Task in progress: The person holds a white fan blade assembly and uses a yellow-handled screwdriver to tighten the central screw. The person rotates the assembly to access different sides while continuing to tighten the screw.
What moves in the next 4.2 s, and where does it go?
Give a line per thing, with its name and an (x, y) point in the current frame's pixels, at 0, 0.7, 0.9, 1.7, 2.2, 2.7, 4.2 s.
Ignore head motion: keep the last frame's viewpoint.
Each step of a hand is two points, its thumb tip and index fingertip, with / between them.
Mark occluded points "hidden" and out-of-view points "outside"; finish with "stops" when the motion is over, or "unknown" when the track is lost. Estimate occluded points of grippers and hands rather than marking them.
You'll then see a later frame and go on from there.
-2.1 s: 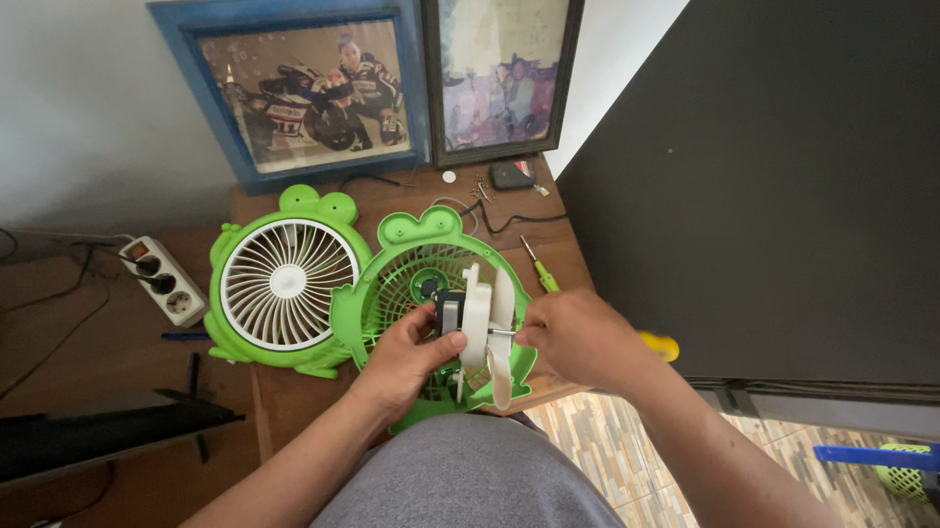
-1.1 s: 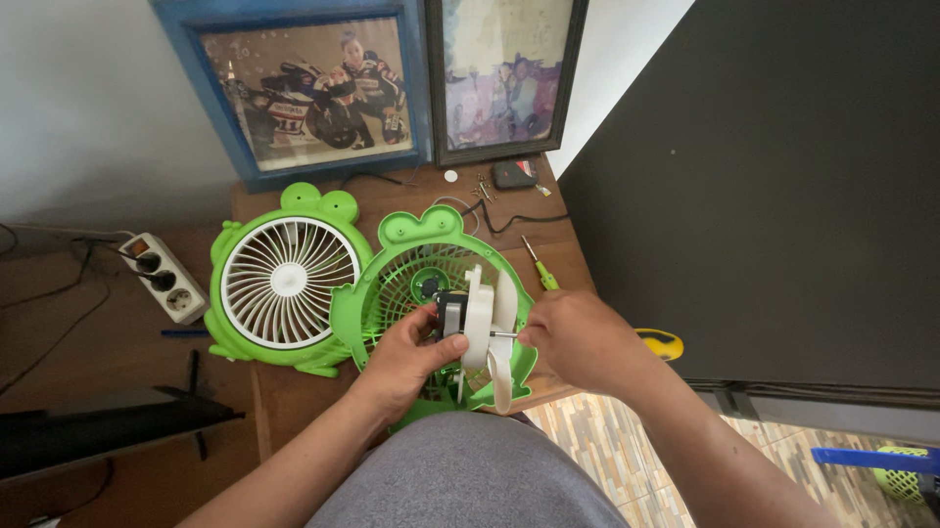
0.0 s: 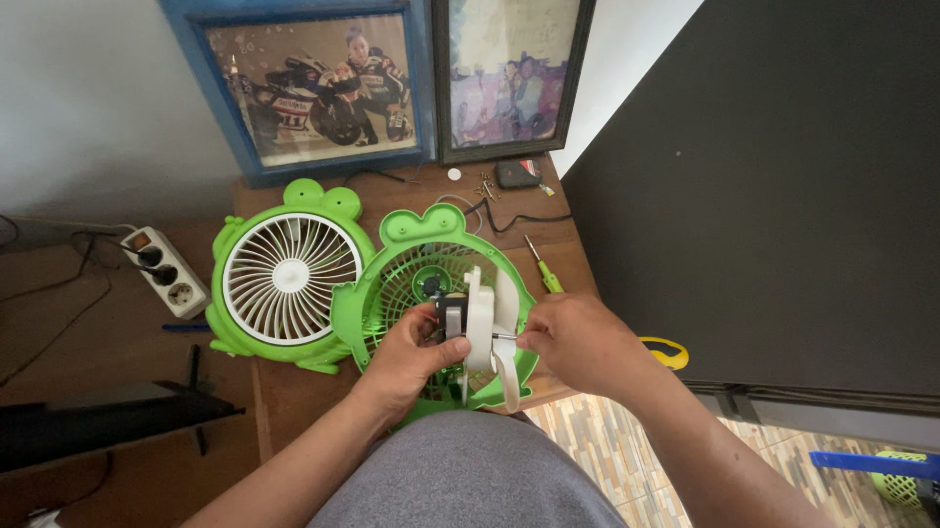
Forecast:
yellow and black screwdriver: (654, 351) (651, 355) (650, 360) (658, 367) (512, 326) (521, 312) (593, 381)
left hand: (467, 342)/(457, 309) (466, 342)/(459, 308) (465, 341)/(460, 308) (459, 338)/(458, 307) (457, 333)/(458, 308) (449, 326)/(462, 307) (457, 335)/(467, 308)
right hand: (518, 339)/(535, 345) (517, 342)/(536, 345) (521, 351)/(543, 349) (517, 349)/(527, 349) (512, 340)/(520, 340) (500, 320)/(521, 326) (597, 401)/(592, 358)

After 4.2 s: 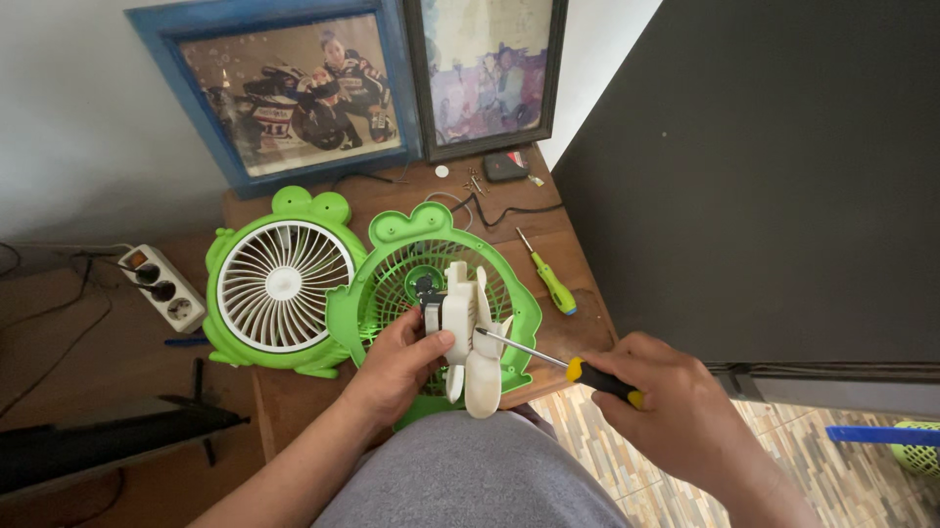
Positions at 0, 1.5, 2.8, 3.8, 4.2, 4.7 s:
white fan blade assembly with motor: (463, 326) (472, 328) (476, 327) stops
yellow and black screwdriver: (585, 373) (588, 352) (660, 354) (574, 373) (560, 367) (555, 366)
left hand: (447, 334)/(457, 307) (462, 341)/(461, 310) (469, 332)/(464, 309) (463, 330)/(469, 307) (449, 331)/(468, 307) (452, 334)/(471, 314)
right hand: (590, 393)/(583, 349) (597, 367)/(592, 346) (532, 341)/(536, 340) (482, 310)/(495, 275) stops

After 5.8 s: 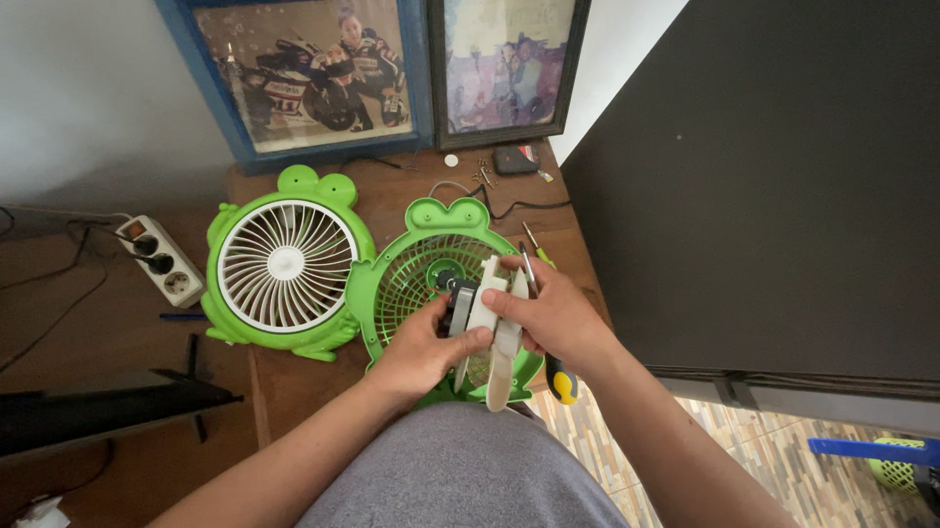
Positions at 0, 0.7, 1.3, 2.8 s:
yellow and black screwdriver: (555, 368) (585, 401) (601, 374) (596, 354)
right hand: (488, 298)/(498, 268) (572, 336)/(567, 346) (617, 403)/(613, 359) (574, 366)/(570, 331)

